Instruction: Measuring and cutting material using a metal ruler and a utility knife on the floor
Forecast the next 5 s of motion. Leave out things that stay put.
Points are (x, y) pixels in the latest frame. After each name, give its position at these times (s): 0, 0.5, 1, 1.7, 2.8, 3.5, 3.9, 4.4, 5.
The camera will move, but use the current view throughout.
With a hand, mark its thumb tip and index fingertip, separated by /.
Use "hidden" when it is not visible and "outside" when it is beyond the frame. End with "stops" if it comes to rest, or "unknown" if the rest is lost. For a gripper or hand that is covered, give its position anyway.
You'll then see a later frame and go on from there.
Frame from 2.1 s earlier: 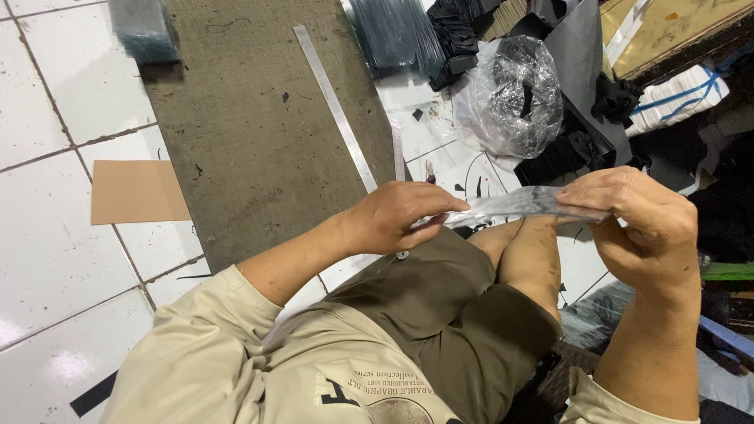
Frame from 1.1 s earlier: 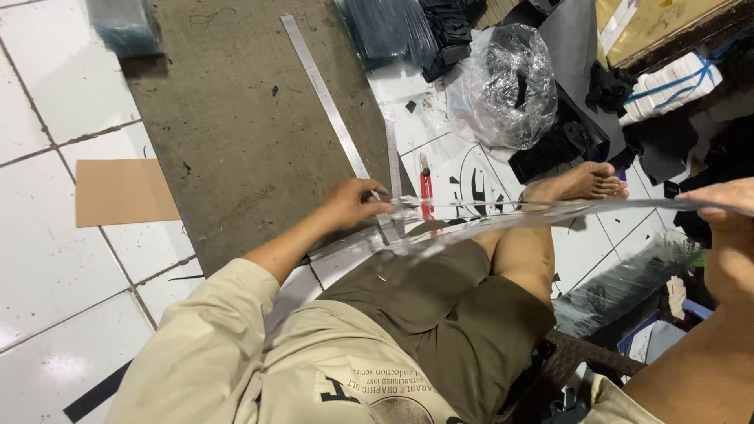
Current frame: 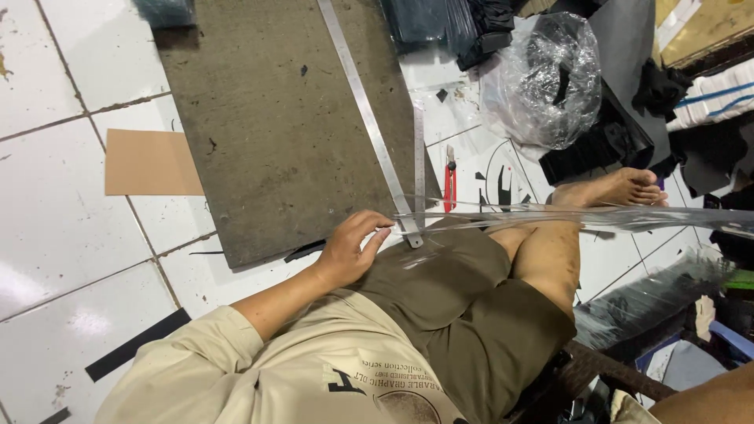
bundle of long clear plastic strips: (577, 217) (578, 227) (572, 223) (578, 251) (332, 250) (263, 213) stops
long steel ruler: (365, 113) (365, 113) (365, 113) (365, 113) (365, 113) (361, 136) (359, 140) (323, 152) (312, 154)
short steel ruler: (419, 165) (419, 165) (419, 165) (419, 165) (419, 165) (419, 165) (419, 165) (419, 165) (394, 154)
left hand: (387, 232)/(392, 227) (392, 246)/(394, 230) (367, 236)/(378, 223) (566, 254)/(570, 236) (283, 256)/(277, 252) (306, 230)/(301, 196) (336, 223)/(340, 193) (327, 212)/(321, 181) (330, 225)/(321, 174)
right hand: (670, 179)/(689, 190) (657, 184)/(670, 200) (609, 198)/(686, 181) (626, 236)/(628, 225) (557, 183)/(558, 182) (389, 231)/(396, 214) (390, 242)/(392, 215) (349, 262)/(351, 227) (390, 200)/(403, 187)

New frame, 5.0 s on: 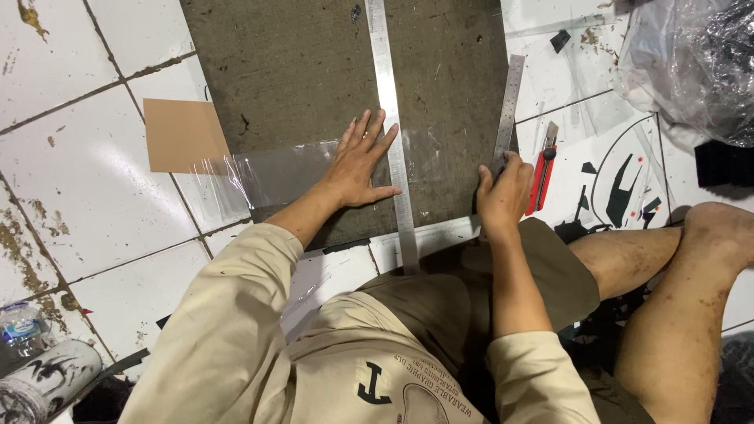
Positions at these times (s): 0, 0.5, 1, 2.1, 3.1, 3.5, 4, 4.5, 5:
short steel ruler: (503, 141) (500, 141) (510, 176) (503, 172) (502, 172) (505, 152) (499, 140) stops
left hand: (398, 195)/(397, 128) (398, 205)/(396, 127) stops
right hand: (481, 170)/(504, 156) (495, 164)/(509, 154) (489, 171)/(510, 182) (475, 170)/(496, 177) (472, 169)/(494, 176) (482, 148)/(500, 152) (475, 135)/(497, 140) stops

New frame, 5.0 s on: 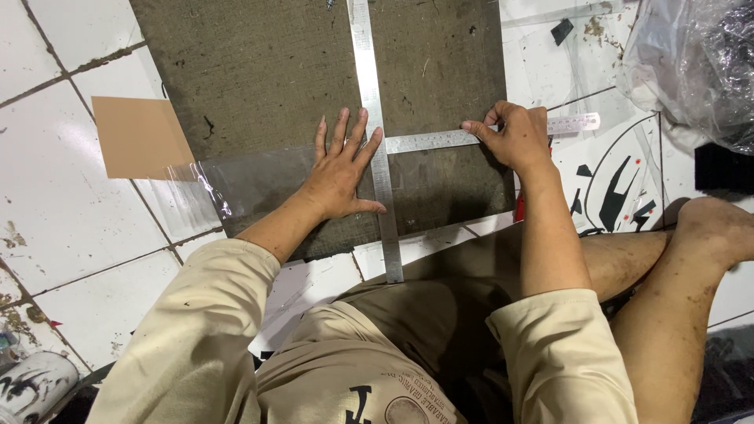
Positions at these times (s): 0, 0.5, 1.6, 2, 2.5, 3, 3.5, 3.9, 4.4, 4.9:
bundle of long clear plastic strips: (299, 175) (294, 177) (282, 174) (285, 170) (293, 165) (287, 170) (286, 172) (290, 168) (283, 171) (293, 172)
short steel ruler: (494, 134) (446, 131) stops
red utility knife: (520, 204) (520, 204) (412, 193) (385, 165) (387, 181) (402, 211) (381, 162) (395, 231) (383, 153) (398, 232)
left hand: (383, 211)/(380, 130) (382, 212)/(378, 128) (377, 189)/(373, 119) stops
right hand: (467, 126)/(492, 131) (477, 159)/(487, 142) (420, 196)/(425, 173) (401, 175)/(404, 143) (404, 206)/(401, 165) (418, 230)/(414, 194) (403, 184)/(398, 148) (409, 265)/(408, 224) (402, 174)/(403, 138) (410, 261)/(410, 218)

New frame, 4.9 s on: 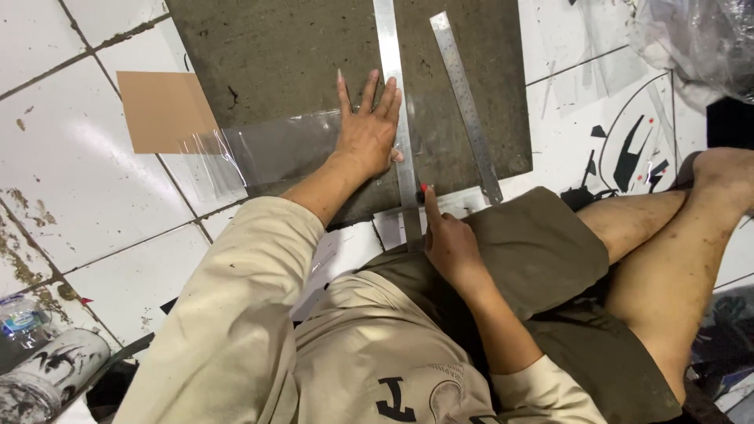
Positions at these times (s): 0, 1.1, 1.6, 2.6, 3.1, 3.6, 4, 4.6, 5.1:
bundle of long clear plastic strips: (318, 145) (312, 147) (316, 148) (314, 143) (298, 150) (314, 159) (314, 159) (315, 161) (331, 152)
long steel ruler: (392, 73) (390, 70) (391, 65) (407, 66) (417, 72) (436, 107) (436, 107) (436, 107) (408, 94)
red utility knife: (424, 191) (423, 192) (421, 120) (496, 114) (515, 119) stops
small clear plastic rectangles: hidden hidden hidden hidden (431, 124) (403, 124) outside outside hidden
left hand: (401, 157)/(393, 90) (400, 159)/(392, 95) (397, 161)/(391, 95) (398, 155)/(394, 88) (403, 160)/(397, 93) (407, 140)/(400, 121) outside (356, 180)/(354, 125) (386, 155)/(381, 113)
right hand: (432, 227)/(431, 184) (432, 231)/(430, 185) (426, 151)/(425, 116) (490, 152)/(498, 114) (442, 148)/(450, 137) (437, 157)/(440, 146) (414, 195)/(444, 147) (410, 208)/(439, 155) (415, 222)/(424, 180)

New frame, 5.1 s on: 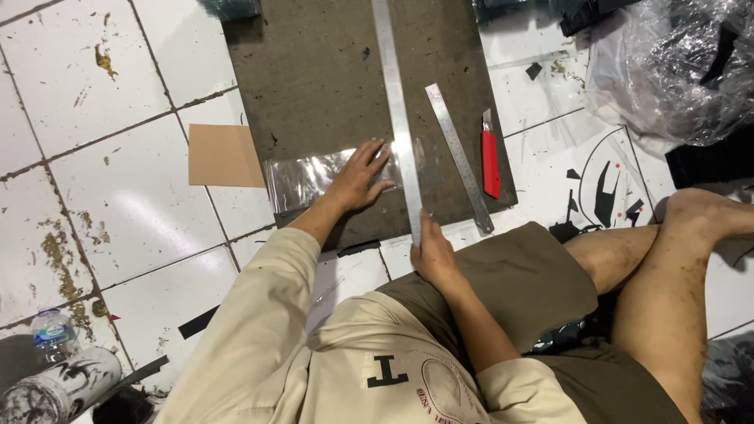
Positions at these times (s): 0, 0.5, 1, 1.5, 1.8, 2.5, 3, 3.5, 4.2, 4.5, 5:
long steel ruler: (398, 115) (379, 99) (377, 81) (378, 78) (376, 82) (381, 79) (388, 82) (388, 82) (378, 66) (382, 60) (386, 59)
short steel ruler: (459, 157) (459, 157) (459, 157) (455, 150) (478, 147) (495, 182) (492, 184) (491, 184) (489, 142) stops
red utility knife: (490, 157) (490, 157) (518, 132) stops
left hand: (391, 186)/(387, 151) (401, 203)/(394, 143) (400, 201)/(397, 143) (401, 200)/(404, 153) (402, 203)/(404, 154) (399, 203)/(402, 155) (399, 205)/(389, 144) stops
right hand: (417, 247)/(425, 209) (433, 208)/(443, 188) (511, 159)/(522, 129) (448, 163)/(468, 148) (478, 154)/(480, 147) (462, 175)/(480, 179) (462, 177)/(480, 183) (462, 178)/(480, 184) (460, 135)/(479, 142) stops

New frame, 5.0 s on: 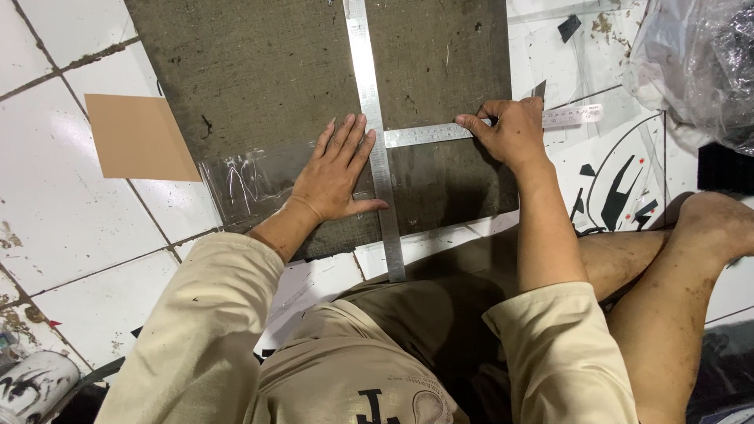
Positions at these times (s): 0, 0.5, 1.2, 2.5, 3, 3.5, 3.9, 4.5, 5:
bundle of long clear plastic strips: (317, 175) (318, 176) (314, 175) (314, 166) (311, 165) (308, 161) (303, 166) (301, 161) (301, 153)
long steel ruler: (370, 101) (373, 105) (366, 100) (365, 97) (364, 93) (364, 91) (363, 89) (367, 95) (374, 81)
short steel ruler: (495, 126) (487, 139) (469, 131) stops
red utility knife: (537, 95) (537, 95) (542, 150) (394, 191) (397, 159) (392, 183) (405, 202) (388, 153) (439, 210)
left hand: (384, 207)/(374, 132) (387, 209)/(377, 134) (378, 195)/(370, 135) (378, 189)/(367, 124) (375, 188)/(365, 125) (377, 184)/(366, 120) (373, 187)/(365, 123) (375, 177)/(365, 115) (380, 175)/(372, 111)
right hand: (460, 119)/(483, 129) (489, 133)/(491, 130) (533, 170)/(546, 156) (403, 231)/(401, 187) (405, 187)/(403, 150) (402, 221)/(401, 177) (415, 233)/(410, 195) (394, 188)/(396, 146) (436, 235)/(437, 201)

